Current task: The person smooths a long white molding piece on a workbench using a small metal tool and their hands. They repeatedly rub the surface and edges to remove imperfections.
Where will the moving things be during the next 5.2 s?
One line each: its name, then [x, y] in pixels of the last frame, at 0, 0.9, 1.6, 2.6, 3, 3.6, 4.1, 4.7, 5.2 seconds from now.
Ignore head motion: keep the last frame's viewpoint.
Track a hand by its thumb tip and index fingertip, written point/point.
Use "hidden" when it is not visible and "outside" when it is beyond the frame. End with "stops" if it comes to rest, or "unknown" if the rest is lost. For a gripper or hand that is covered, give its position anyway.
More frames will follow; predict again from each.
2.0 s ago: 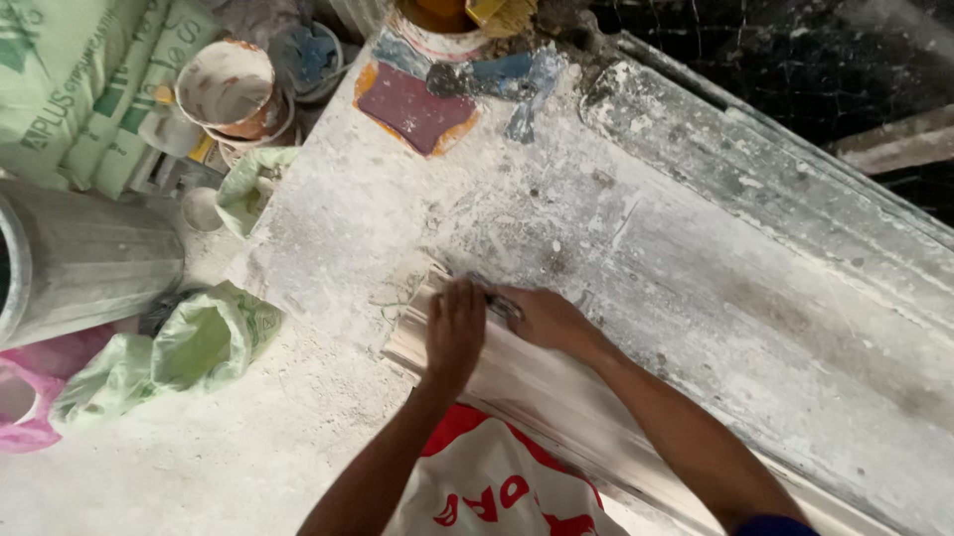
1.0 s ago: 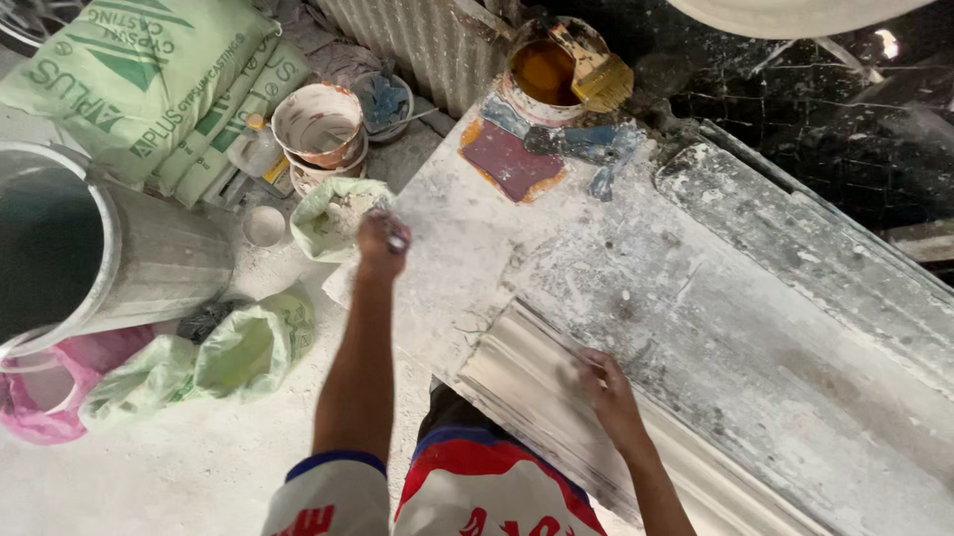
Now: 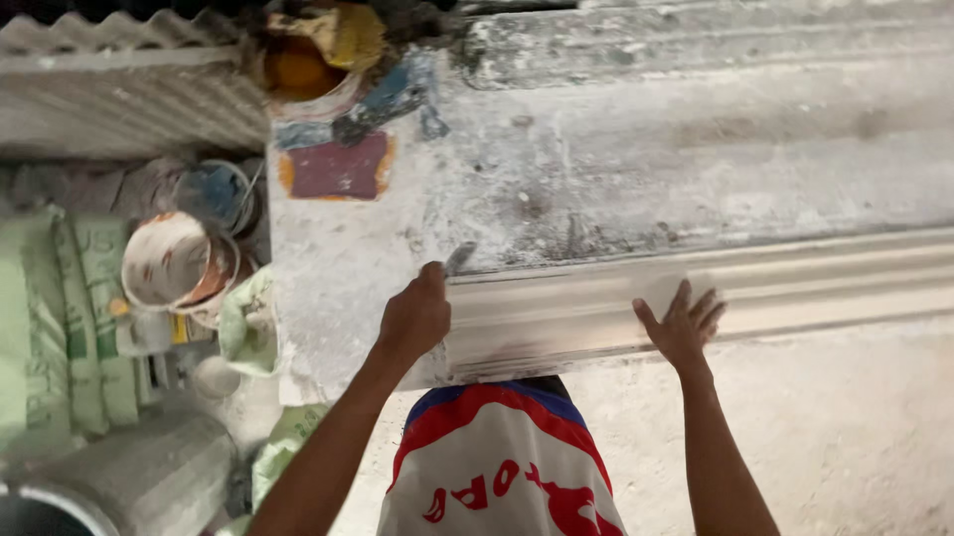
small metal putty knife: [455, 261] [601, 259] [709, 239] [811, 226] [842, 219] [895, 199] outside outside outside
left hand: [436, 300]/[437, 275] [580, 257]/[597, 255] [689, 236]/[709, 238] [802, 227]/[802, 224] [819, 221]/[835, 211] [889, 200]/[883, 193] outside outside outside
right hand: [637, 309]/[689, 284] [634, 309]/[688, 282] [761, 300]/[807, 275] [832, 276]/[865, 243] [818, 269]/[874, 240] [927, 237]/outside outside outside outside

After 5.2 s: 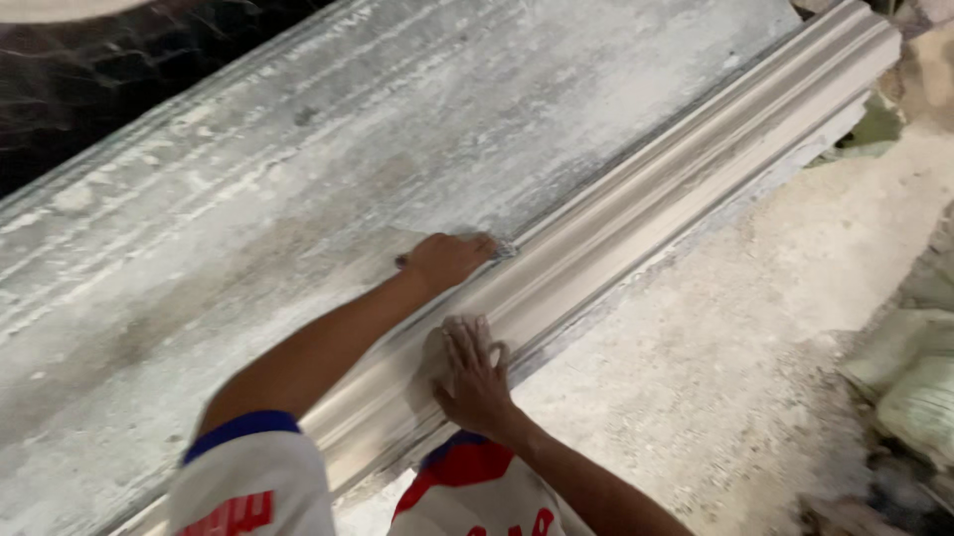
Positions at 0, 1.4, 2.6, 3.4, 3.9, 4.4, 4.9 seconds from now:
small metal putty knife: [495, 249] [663, 148] [798, 46] [733, 111] [750, 97] [756, 88] [786, 77]
left hand: [473, 262]/[491, 246] [650, 165]/[667, 143] [790, 65]/[793, 48] [718, 135]/[722, 112] [737, 115]/[742, 91] [734, 106]/[743, 85] [769, 89]/[779, 70]
right hand: [438, 385]/[454, 336] [767, 109]/[765, 75] [818, 98]/[828, 65] [766, 158]/[788, 112] [771, 180]/[786, 128] [783, 180]/[803, 126] [845, 106]/[850, 79]

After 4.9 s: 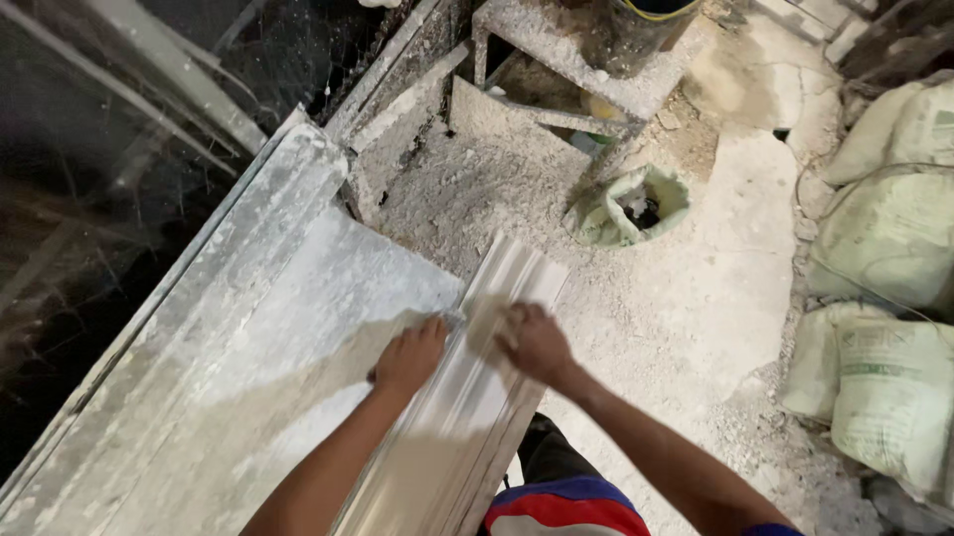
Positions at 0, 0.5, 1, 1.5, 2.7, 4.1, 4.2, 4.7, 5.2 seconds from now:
small metal putty knife: [447, 320] [464, 278] [474, 274] [472, 253] [486, 406] [642, 279] [621, 281] [624, 274] [576, 270]
left hand: [434, 338]/[438, 316] [449, 297]/[451, 281] [471, 274]/[469, 272] [468, 256]/[466, 254] [474, 433]/[480, 421] [497, 336]/[480, 327] [498, 334]/[481, 326] [501, 340]/[479, 333] [507, 335]/[475, 321]
right hand: [497, 343]/[500, 309] [502, 278]/[519, 249] [507, 275]/[522, 245] [503, 282]/[523, 246] [512, 439]/[495, 405] [635, 284]/[621, 278] [626, 282]/[612, 278] [612, 282]/[603, 278] [583, 273]/[570, 267]

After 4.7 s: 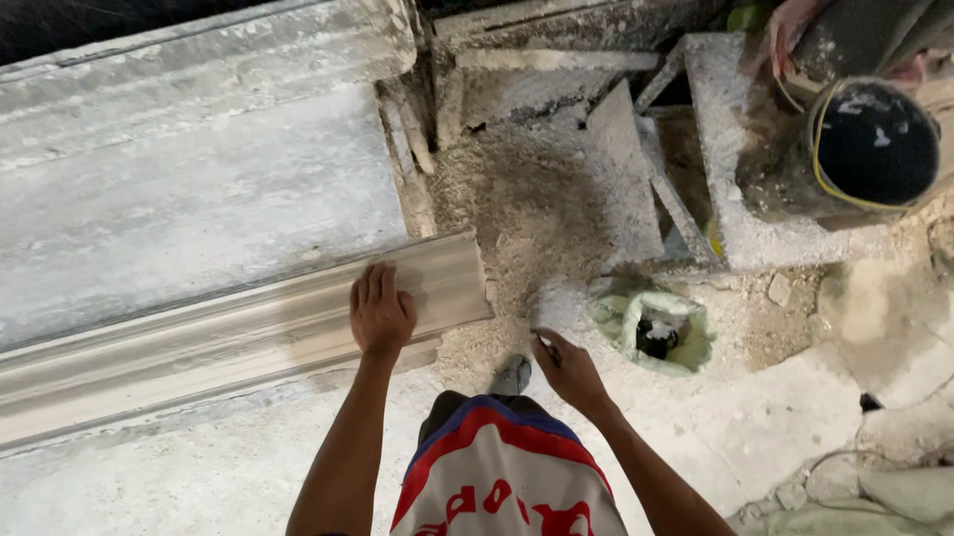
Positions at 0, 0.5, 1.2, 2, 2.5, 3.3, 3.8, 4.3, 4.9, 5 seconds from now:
small metal putty knife: [543, 344] [508, 303] [506, 294] [507, 284] [493, 263] [516, 272] [503, 237] outside outside outside
left hand: [398, 287]/[390, 263] [409, 288]/[398, 253] [405, 293]/[394, 260] [416, 297]/[408, 265] [420, 291]/[411, 258] [432, 280]/[420, 248] [305, 403]/[293, 377] outside/[77, 528] outside outside
right hand: [525, 340]/[527, 328] [508, 311]/[508, 295] [509, 309]/[511, 295] [516, 294]/[519, 285] [503, 279]/[514, 271] [515, 266]/[520, 257] [451, 303]/[462, 302] outside outside outside

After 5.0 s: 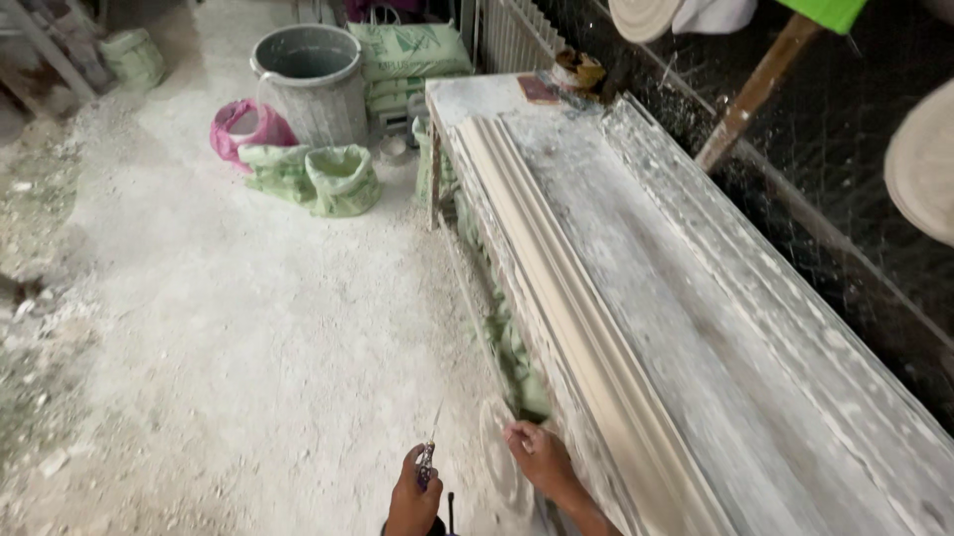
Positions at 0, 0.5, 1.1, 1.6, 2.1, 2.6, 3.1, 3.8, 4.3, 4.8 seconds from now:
small metal putty knife: [428, 453] [412, 224] [444, 136] [443, 117] [446, 116] [435, 99] [432, 99] [421, 118] [438, 134] [445, 135]
left hand: [434, 476]/[419, 442] [411, 241]/[409, 214] [442, 152]/[441, 141] [441, 136]/[441, 124] [436, 124]/[442, 115] [435, 118]/[434, 101] [427, 112]/[432, 104] [404, 120]/[412, 122] [419, 126]/[424, 132] [429, 123]/[435, 133]
right hand: [510, 436]/[511, 434] [467, 226]/[474, 220] [461, 165]/[474, 152] [465, 159]/[476, 147] [464, 152]/[476, 141] [461, 145]/[473, 139] [461, 144]/[473, 135] [464, 145]/[475, 136] [460, 211]/[483, 209] [458, 236]/[477, 253]

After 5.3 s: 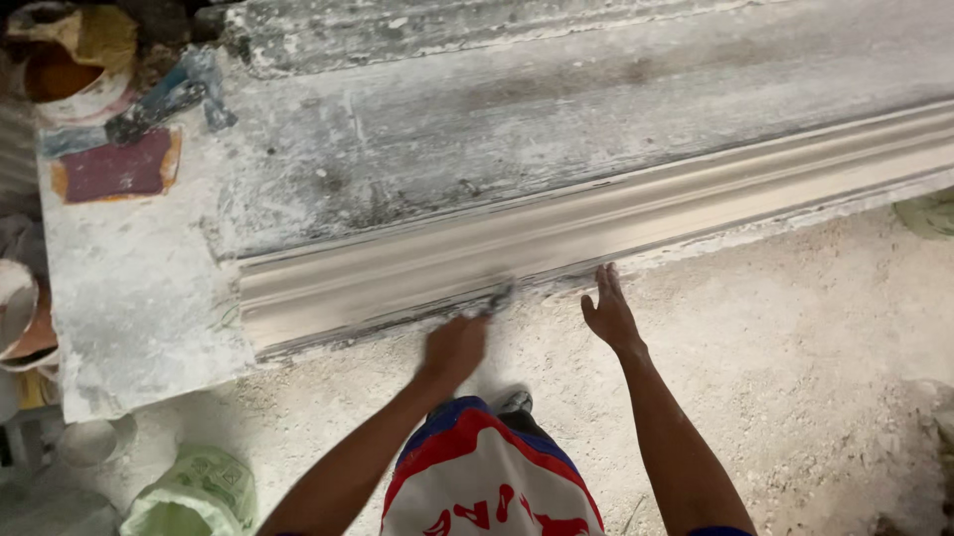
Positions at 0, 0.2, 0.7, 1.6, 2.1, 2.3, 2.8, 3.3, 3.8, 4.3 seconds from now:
small metal putty knife: [493, 302] [504, 298] [566, 272] [615, 254] [672, 232] [696, 229] [746, 215] [864, 170] outside outside
left hand: [478, 330]/[478, 338] [489, 324]/[494, 314] [552, 298]/[557, 285] [604, 278]/[609, 263] [659, 255]/[660, 245] [685, 252]/[680, 244] [744, 238]/[739, 224] [856, 195]/[851, 182] outside outside
right hand: [584, 296]/[603, 263] [590, 296]/[612, 262] [654, 287]/[677, 256] [691, 264]/[715, 230] [731, 248]/[755, 223] [750, 242]/[775, 219] [813, 216]/[836, 188] [889, 187]/[912, 157] outside outside

